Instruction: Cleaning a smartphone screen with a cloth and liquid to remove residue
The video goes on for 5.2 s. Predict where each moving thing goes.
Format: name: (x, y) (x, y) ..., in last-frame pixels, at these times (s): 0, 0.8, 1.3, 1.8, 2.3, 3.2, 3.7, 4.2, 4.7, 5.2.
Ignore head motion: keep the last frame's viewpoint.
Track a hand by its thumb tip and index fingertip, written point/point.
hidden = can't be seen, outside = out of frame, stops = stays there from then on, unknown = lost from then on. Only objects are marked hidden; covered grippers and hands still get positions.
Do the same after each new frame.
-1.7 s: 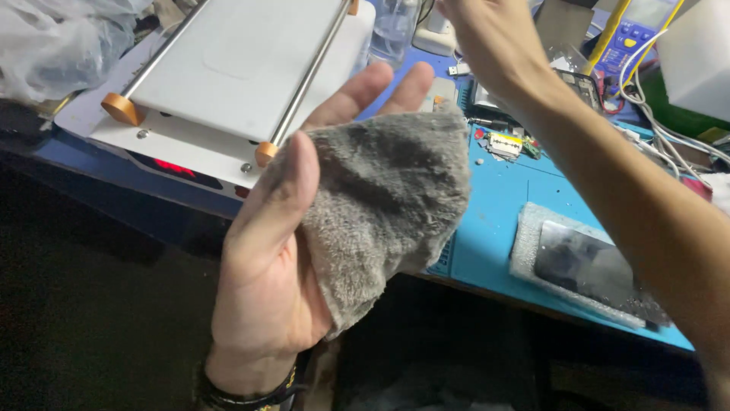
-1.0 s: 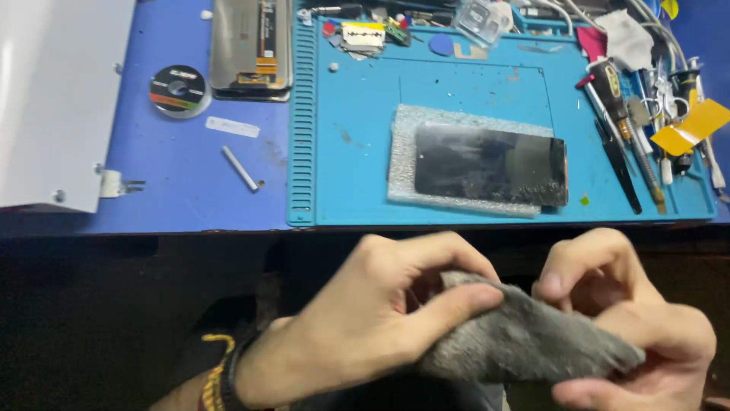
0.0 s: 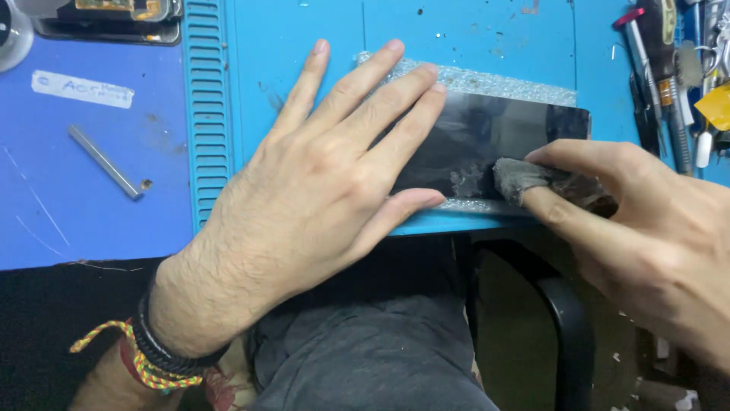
grey cleaning cloth: (547, 186) (528, 180) (547, 185) (536, 181) (542, 184) (526, 175) (528, 171) (527, 168) (528, 165) (532, 169)
right hand: (582, 215)/(535, 188) (522, 214)/(505, 172) (524, 198)/(524, 158) (553, 198)/(522, 173) (566, 193)/(527, 178) (532, 199)/(519, 169) (532, 191)/(521, 163) stops

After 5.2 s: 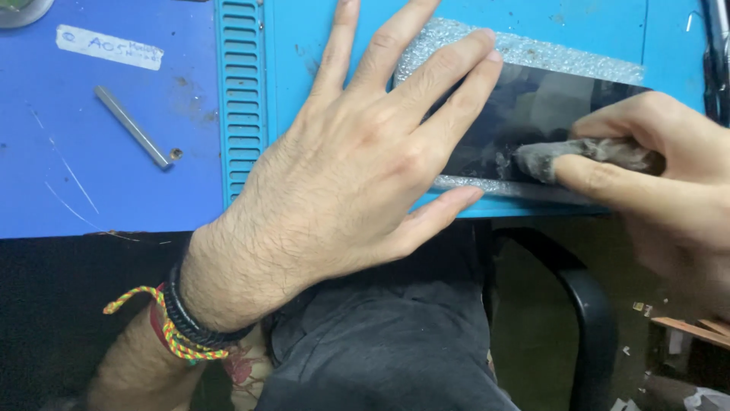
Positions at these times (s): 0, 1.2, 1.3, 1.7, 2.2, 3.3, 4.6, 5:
grey cleaning cloth: (584, 156) (599, 154) (593, 153) (585, 157) (581, 161) (576, 157) (591, 165) (540, 164)
right hand: (586, 177)/(571, 150) (565, 158)/(603, 147) (573, 164)/(593, 133) (549, 167)/(591, 160) (557, 171)/(578, 143) (549, 170)/(568, 149) (551, 180)/(572, 151) (523, 180)/(541, 161)

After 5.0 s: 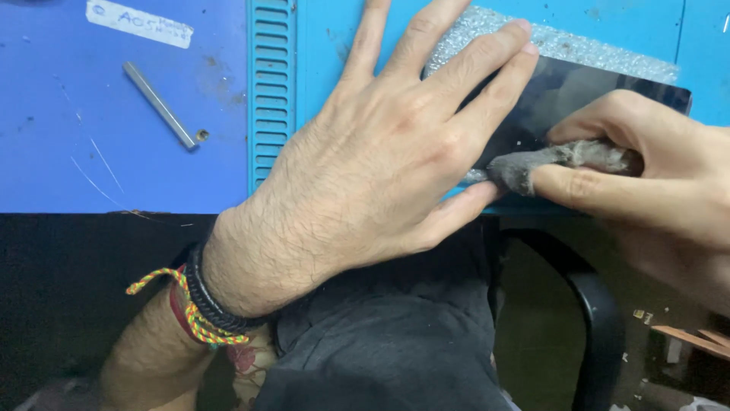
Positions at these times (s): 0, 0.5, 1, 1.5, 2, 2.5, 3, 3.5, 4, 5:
grey cleaning cloth: (559, 163) (564, 170) (580, 168) (573, 171) (577, 170) (582, 171) (583, 171) (575, 171) (584, 173) (569, 180)
left hand: (503, 181)/(524, 51) (501, 180)/(517, 50) (500, 182)/(512, 48) (487, 211)/(506, 49) (491, 209)/(506, 51) (484, 213)/(504, 52) (485, 210)/(505, 53) (484, 211)/(508, 51) (488, 219)/(515, 49) (496, 229)/(559, 38)
right hand: (542, 178)/(560, 160) (547, 184)/(570, 154) (557, 183)/(587, 144) (547, 184)/(580, 180) (559, 183)/(587, 144) (561, 183)/(592, 143) (564, 183)/(592, 145) (554, 183)/(578, 157) (552, 183)/(587, 147) (573, 196)/(545, 174)

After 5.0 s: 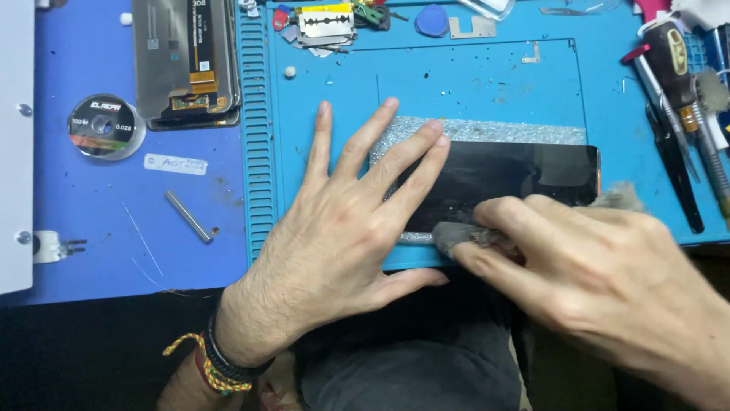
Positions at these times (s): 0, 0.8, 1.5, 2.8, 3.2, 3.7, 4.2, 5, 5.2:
grey cleaning cloth: (490, 237) (495, 237) (486, 229) (494, 231) (514, 207) (525, 218) (673, 259) (691, 261) (689, 258)
black smartphone screen: (493, 188) (493, 188) (493, 188) (493, 188) (493, 188) (493, 188) (493, 188) (529, 192) (561, 206)
left hand: (444, 282)/(444, 143) (442, 284)/(438, 144) (440, 284)/(431, 147) (438, 282)/(426, 143) (440, 281)/(424, 143) (441, 282)/(425, 145) (460, 242)/(456, 131) (537, 240)/(613, 147) (595, 224)/(636, 181)
right hand: (497, 250)/(470, 234) (490, 257)/(491, 229) (489, 259)/(486, 227) (487, 254)/(499, 215) (496, 225)/(518, 195) (507, 237)/(526, 199) (640, 248)/(642, 300) (680, 271)/(673, 257) (679, 272)/(675, 253)

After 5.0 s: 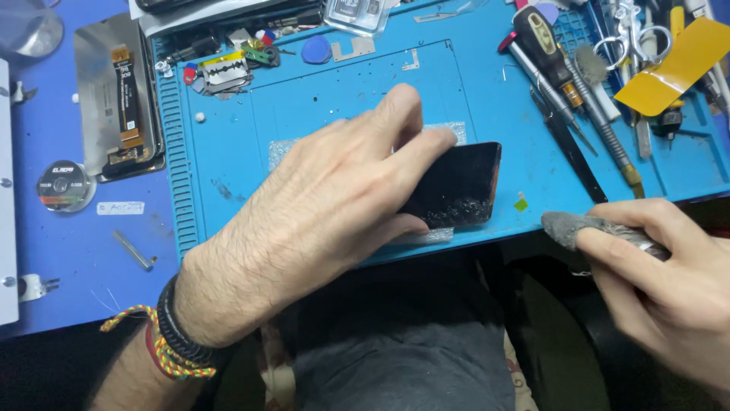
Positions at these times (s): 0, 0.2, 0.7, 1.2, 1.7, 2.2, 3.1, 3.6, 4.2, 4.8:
grey cleaning cloth: (599, 234) (599, 231) (550, 246) (551, 208) (655, 201) (594, 188) (421, 184) (433, 176) (400, 183) (430, 181)
black smartphone screen: (416, 188) (420, 199) (375, 139) (385, 158) (523, 135) (448, 149) (387, 163) stops
left hand: (416, 232)/(439, 139) (423, 212)/(431, 169) (278, 150)/(282, 88) (218, 210)/(237, 144) (361, 218)/(399, 222) (189, 375)/(277, 326) (319, 232)/(287, 196) (325, 225)/(283, 201) (316, 225)/(283, 194) (319, 224)/(285, 193)
right hand: (593, 245)/(579, 232) (594, 247)/(583, 228) (525, 186)/(527, 132) (489, 133)/(488, 104) (599, 121)/(618, 65) (532, 135)/(556, 90) (439, 182)/(406, 185) (438, 189)/(421, 176) (415, 208)/(379, 188) (443, 200)/(410, 187)

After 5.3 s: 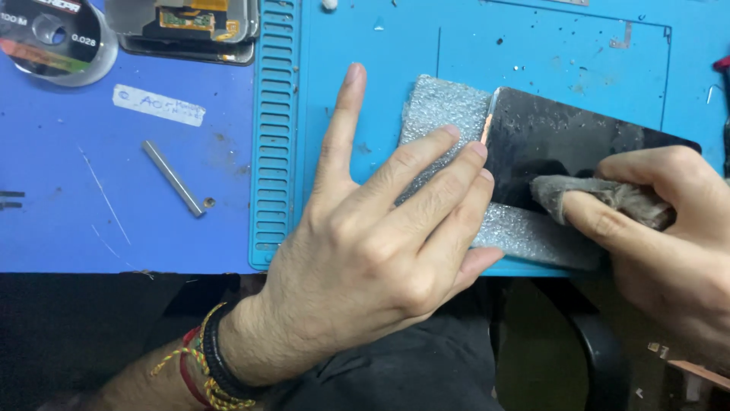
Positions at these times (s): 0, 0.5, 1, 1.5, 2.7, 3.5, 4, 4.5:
grey cleaning cloth: (601, 198) (595, 192) (592, 189) (577, 191) (590, 193) (580, 189) (580, 184) (576, 183)
right hand: (592, 219)/(573, 200) (596, 200)/(572, 204) (605, 202)/(566, 195) (603, 215)/(559, 193) (597, 203)/(561, 196) (597, 199)/(557, 192) (611, 211)/(563, 187) (612, 200)/(546, 185)

